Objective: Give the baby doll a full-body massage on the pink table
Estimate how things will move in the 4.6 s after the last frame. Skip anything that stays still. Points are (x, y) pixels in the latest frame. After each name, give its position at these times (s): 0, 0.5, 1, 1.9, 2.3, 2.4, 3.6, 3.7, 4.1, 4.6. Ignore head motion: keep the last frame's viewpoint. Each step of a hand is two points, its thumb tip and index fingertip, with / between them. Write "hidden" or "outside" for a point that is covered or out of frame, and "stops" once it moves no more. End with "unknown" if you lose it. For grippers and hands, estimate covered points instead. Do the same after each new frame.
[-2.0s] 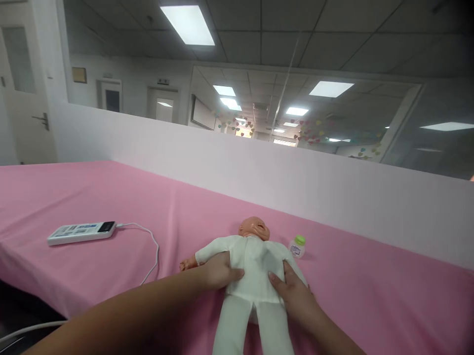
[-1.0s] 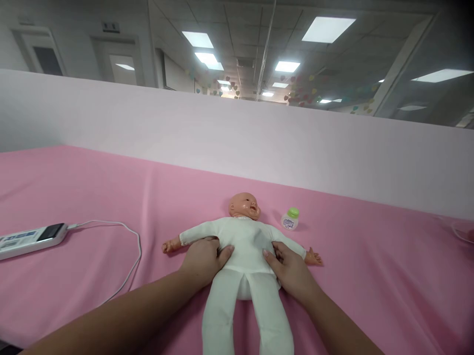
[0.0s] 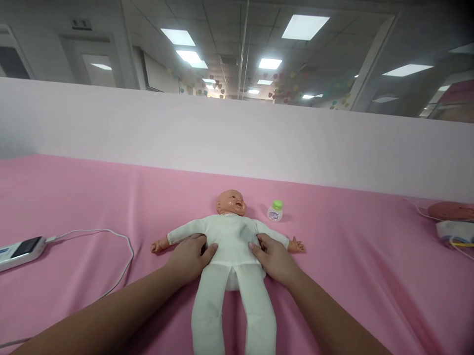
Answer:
baby doll in white bodysuit: (233, 246) (233, 247) (232, 244) (233, 256) (234, 259) stops
left hand: (216, 244)/(207, 255) (213, 218)/(212, 223) (236, 206)/(231, 192) (233, 202)/(231, 196) (235, 202)/(230, 196) (232, 200)/(230, 196) (229, 199)/(229, 197) (228, 200)/(228, 197) (234, 203)/(229, 198) (230, 200)/(228, 199)
right hand: (251, 244)/(255, 251) (252, 223)/(252, 223) (242, 196)/(240, 194) (237, 202)/(240, 195) (237, 202)/(239, 196) (238, 201)/(239, 196) (242, 201)/(240, 196) (242, 203)/(241, 196) (238, 205)/(239, 196) (240, 200)/(238, 197)

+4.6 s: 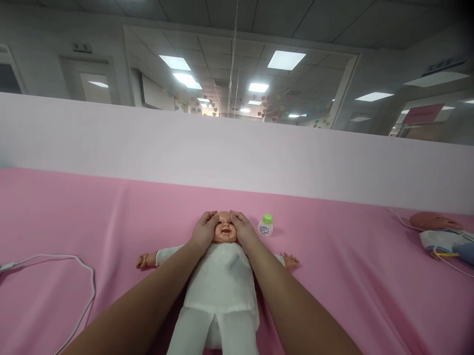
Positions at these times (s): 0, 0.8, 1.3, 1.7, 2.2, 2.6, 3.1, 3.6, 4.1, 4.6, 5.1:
left hand: (219, 215)/(219, 214) (225, 219)/(219, 214) (216, 217)/(217, 214) (222, 218)/(218, 214) (223, 216)/(219, 215) (218, 219)/(218, 213) (225, 219)/(219, 214) (218, 217)/(219, 214) (229, 221)/(221, 216) (221, 214)/(222, 216) (227, 238)/(216, 211)
right hand: (231, 215)/(229, 212) (226, 219)/(230, 213) (233, 218)/(231, 211) (230, 219)/(231, 211) (229, 216)/(230, 213) (232, 221)/(232, 212) (228, 219)/(231, 213) (234, 219)/(233, 212) (229, 220)/(231, 214) (234, 216)/(231, 213) (230, 231)/(231, 211)

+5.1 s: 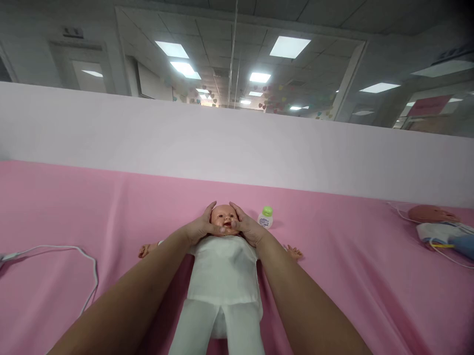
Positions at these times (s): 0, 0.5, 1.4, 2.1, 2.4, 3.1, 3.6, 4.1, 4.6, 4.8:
baby doll in white bodysuit: (224, 273) (223, 264) stops
left hand: (227, 230)/(216, 204) (224, 214)/(220, 200) (225, 219)/(216, 200) (223, 215)/(216, 200) (225, 219)/(215, 201) (216, 208)/(216, 200) (226, 220)/(215, 200) (219, 214)/(216, 200) (221, 212)/(217, 201) (225, 219)/(216, 200)
right hand: (229, 223)/(230, 203) (220, 222)/(234, 200) (229, 219)/(233, 201) (233, 216)/(232, 201) (224, 220)/(233, 201) (235, 211)/(233, 202) (226, 220)/(233, 201) (234, 214)/(233, 203) (234, 208)/(232, 201) (225, 221)/(232, 201)

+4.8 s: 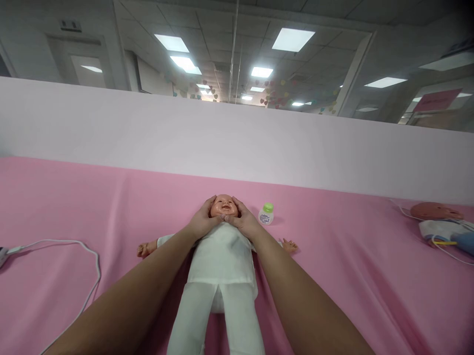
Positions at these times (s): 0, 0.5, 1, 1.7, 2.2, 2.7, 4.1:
left hand: (225, 215)/(216, 196) (220, 211)/(217, 197) (218, 204)/(217, 198) (223, 214)/(216, 198) (216, 206)/(216, 198) (224, 214)/(216, 197) (224, 214)/(213, 196)
right hand: (225, 216)/(233, 197) (232, 214)/(232, 198) (234, 208)/(232, 199) (228, 216)/(233, 197) (233, 208)/(232, 198) (222, 217)/(232, 196) (225, 214)/(232, 198)

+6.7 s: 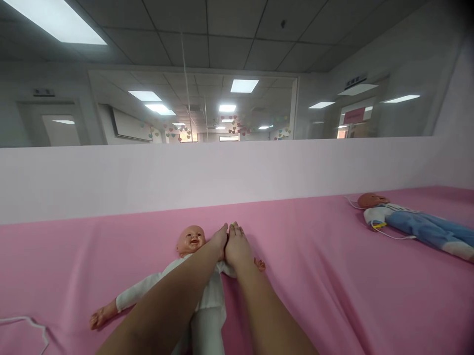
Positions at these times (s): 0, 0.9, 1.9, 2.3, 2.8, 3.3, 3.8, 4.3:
right hand: (230, 241)/(231, 225) (144, 296)/(145, 263) outside/(136, 282) (132, 327)/(150, 274) (116, 348)/(127, 289) (134, 327)/(149, 273) (115, 353)/(134, 280) (134, 329)/(149, 275)

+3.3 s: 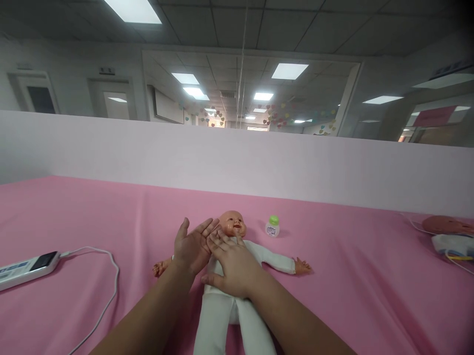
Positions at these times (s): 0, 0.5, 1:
right hand: (201, 279)/(205, 238) (192, 295)/(197, 241) (201, 281)/(205, 240)

